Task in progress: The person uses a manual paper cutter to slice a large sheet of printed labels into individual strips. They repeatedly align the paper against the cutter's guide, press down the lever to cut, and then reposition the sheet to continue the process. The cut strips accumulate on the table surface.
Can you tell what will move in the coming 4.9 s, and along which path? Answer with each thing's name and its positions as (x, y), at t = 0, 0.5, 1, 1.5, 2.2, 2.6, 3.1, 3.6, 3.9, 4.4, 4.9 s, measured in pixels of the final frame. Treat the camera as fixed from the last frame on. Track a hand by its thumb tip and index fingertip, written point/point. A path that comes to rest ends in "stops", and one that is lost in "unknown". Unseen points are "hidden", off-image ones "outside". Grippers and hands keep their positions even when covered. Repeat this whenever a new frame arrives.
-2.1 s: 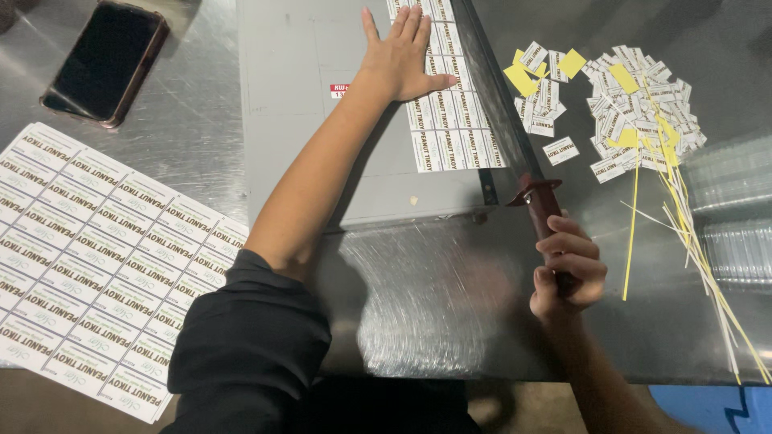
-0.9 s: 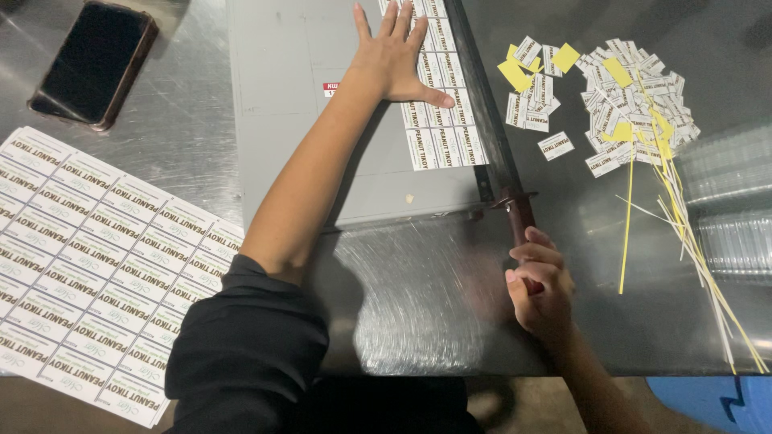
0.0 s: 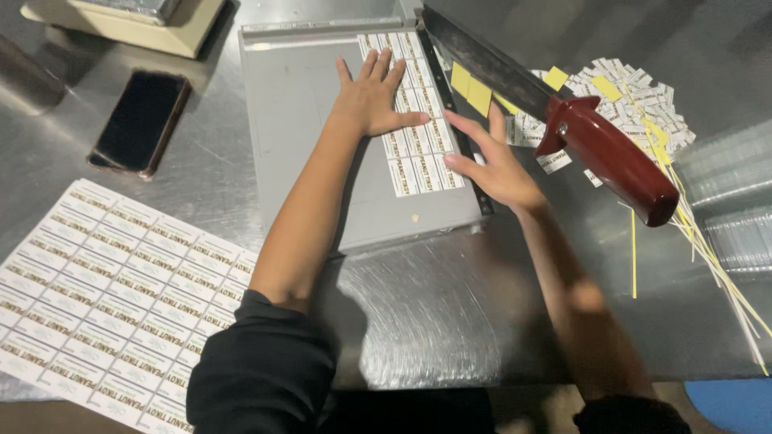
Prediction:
paper cutter blade arm with red handle: (543, 108) (543, 108) (543, 108) (543, 108) (572, 67) (556, 104) (554, 113) (559, 110) (554, 118) (527, 146) (515, 164)
narrow sheet of printed labels: (411, 113) (412, 112) (409, 114) (424, 121) (443, 115) stops
small bunch of cut labels: (528, 121) (534, 86) (533, 77) (532, 103) stops
right hand: (449, 163)/(452, 119) (518, 83)/(495, 95) (492, 102)/(501, 71) (505, 170)/(515, 135) (664, 100)/(690, 27) (653, 137)/(661, 141) (641, 154)/(650, 162) (657, 147)/(662, 156) (638, 170)/(641, 174) (575, 233)/(586, 234) (541, 259)/(557, 264)

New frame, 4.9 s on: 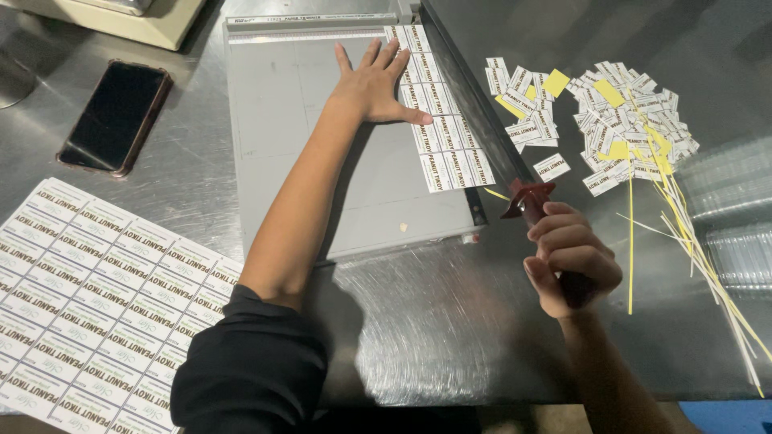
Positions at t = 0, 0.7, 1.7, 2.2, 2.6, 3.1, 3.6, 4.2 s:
paper cutter blade arm with red handle: (507, 163) (498, 173) (491, 175) (489, 174) (489, 176) (488, 175) (487, 173) (539, 116)
narrow sheet of printed labels: (437, 106) (437, 106) (432, 108) (429, 106) (428, 107) (424, 106) (421, 105) (410, 111)
left hand: (426, 133)/(402, 50) (428, 133)/(402, 49) (432, 141)/(398, 51) (431, 139)/(395, 50) (438, 150)/(405, 56) (444, 159)/(409, 70) (440, 160)/(408, 68) (398, 142)/(380, 59)
right hand: (531, 259)/(547, 264) (517, 273)/(530, 281) (501, 278)/(525, 288) (496, 280)/(517, 289) (497, 279)/(518, 288) (494, 277)/(515, 287) (503, 276)/(519, 275) (477, 206)/(488, 151)

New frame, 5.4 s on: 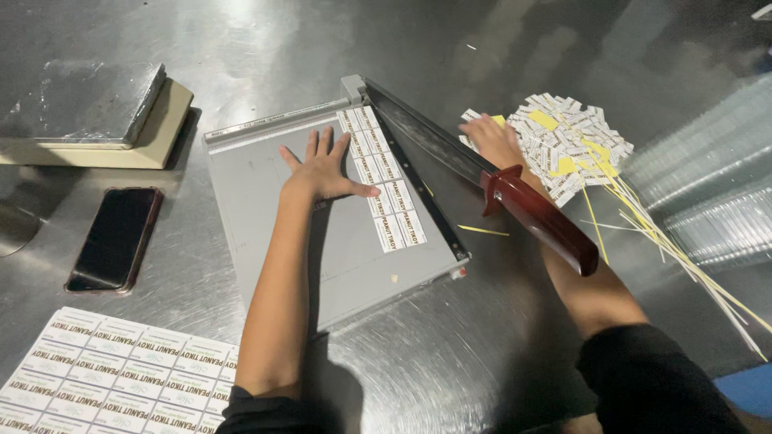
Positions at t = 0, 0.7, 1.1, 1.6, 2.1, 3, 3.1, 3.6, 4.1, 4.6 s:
paper cutter blade arm with red handle: (480, 174) (480, 174) (480, 174) (480, 174) (480, 174) (454, 124) (442, 121) (427, 162) (433, 187) (426, 213)
left hand: (376, 204)/(346, 135) (377, 197)/(349, 132) (374, 197)/(347, 133) (370, 200)/(345, 133) (369, 200)/(344, 133) (379, 191)/(346, 127) (380, 192)/(346, 129) (382, 194)/(349, 129) (386, 196)/(352, 130) (389, 196)/(354, 131)
right hand: (457, 166)/(459, 134) (425, 197)/(415, 165) (415, 189)/(410, 164) (423, 217)/(416, 181) (442, 216)/(435, 190) (529, 154)/(524, 112) (522, 115)/(509, 110) (492, 179)/(498, 195) (490, 230)/(496, 239) (475, 288)/(478, 289)

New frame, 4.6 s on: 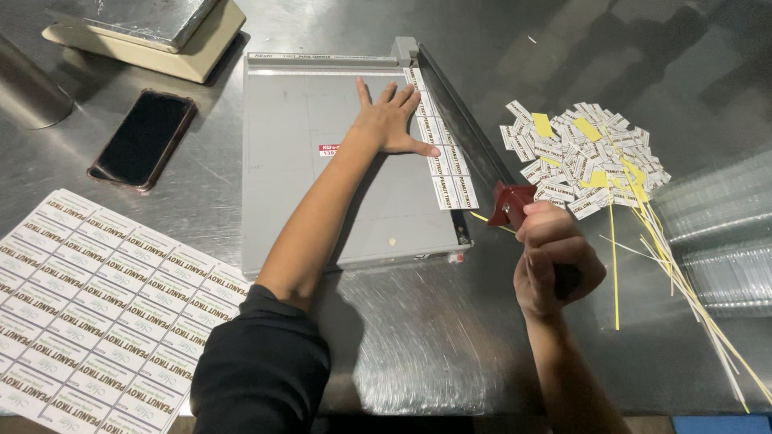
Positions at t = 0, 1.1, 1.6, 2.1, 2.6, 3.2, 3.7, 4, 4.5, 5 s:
paper cutter blade arm with red handle: (491, 175) (484, 189) (482, 195) (479, 199) (470, 200) (512, 149) stops
narrow sheet of printed labels: (440, 137) (441, 137) (440, 137) (437, 137) (432, 134) (357, 124) (364, 119) (368, 117) (367, 120) (361, 120)
left hand: (436, 162)/(413, 90) (432, 140)/(416, 89) (437, 152)/(415, 89) (437, 160)/(415, 88) (436, 162)/(415, 88) (382, 136)/(336, 96) (408, 156)/(383, 119) (408, 156)/(385, 117) (409, 157)/(385, 118) (415, 162)/(383, 117)
right hand: (536, 250)/(534, 255) (495, 287)/(509, 295) (487, 294)/(507, 303) (481, 298)/(503, 311) (470, 312)/(492, 310) (493, 232)/(500, 173) (448, 164)/(453, 133) (481, 157)/(493, 124) (473, 146)/(477, 115) (490, 128)/(505, 101)

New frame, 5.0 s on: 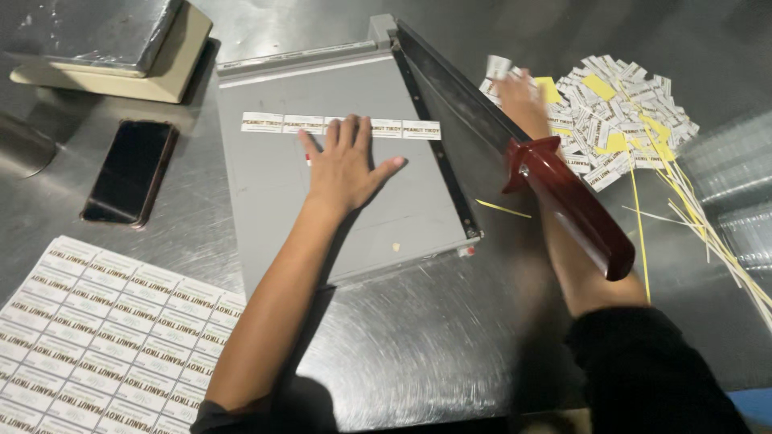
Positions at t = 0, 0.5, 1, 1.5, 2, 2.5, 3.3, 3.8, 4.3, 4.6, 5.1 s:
paper cutter blade arm with red handle: (504, 140) (493, 150) (490, 182) (488, 182) (482, 196) (513, 144) (493, 178) (493, 181) (513, 142) (504, 149) (492, 174)
narrow sheet of printed labels: (341, 127) (343, 112) (341, 92) (340, 90) (340, 91) (363, 88) (362, 84) (363, 82) (365, 85) (386, 84) (381, 83)
small bunch of cut labels: (526, 89) (498, 132) stops
left hand: (405, 164)/(366, 119) (428, 139)/(398, 99) (421, 110)/(399, 77) (418, 107)/(399, 76) (417, 107)/(398, 76) (392, 101)/(378, 85) (398, 100)/(391, 85) (399, 101)/(392, 82) (388, 93)/(372, 72) (401, 104)/(392, 85) (399, 104)/(394, 89)
right hand: (485, 108)/(498, 75) (524, 237)/(554, 187) (525, 276)/(534, 261) (525, 280)/(532, 267) (523, 278)/(523, 274) (578, 183)/(581, 186) (539, 257)/(543, 242) (531, 272)/(535, 263) (584, 181)/(593, 183) (565, 197)/(577, 196) (538, 246)/(547, 228)

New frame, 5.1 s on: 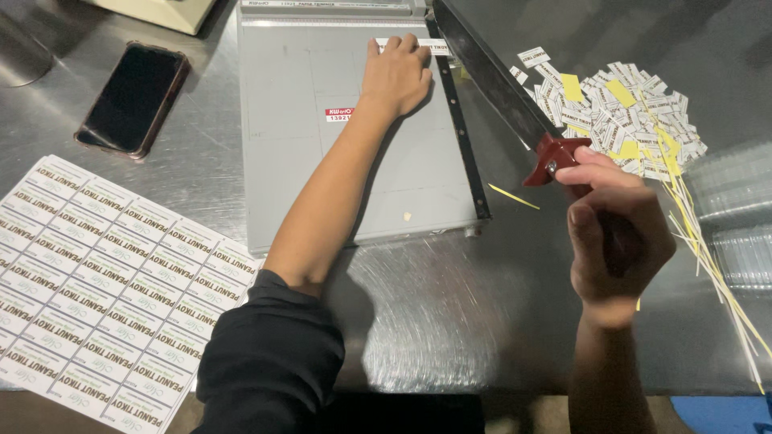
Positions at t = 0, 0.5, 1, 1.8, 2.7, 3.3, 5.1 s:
paper cutter blade arm with red handle: (534, 135) (528, 143) (524, 147) (559, 111) (530, 145) (571, 92) (524, 48)
narrow sheet of printed labels: (411, 47) (410, 43) (411, 42) (433, 43) (429, 38) (441, 48) hidden
left hand: (426, 72)/(423, 56) (424, 69)/(420, 53) (425, 69)/(422, 50) (421, 64)/(410, 45) (427, 66)/(426, 39) (434, 81)/(436, 50) (277, 252)/(244, 203)
right hand: (578, 204)/(584, 191) (569, 222)/(573, 212) (558, 236)/(562, 227) (617, 159)/(625, 165) (564, 227)/(568, 219) (660, 128)/(661, 119) unknown

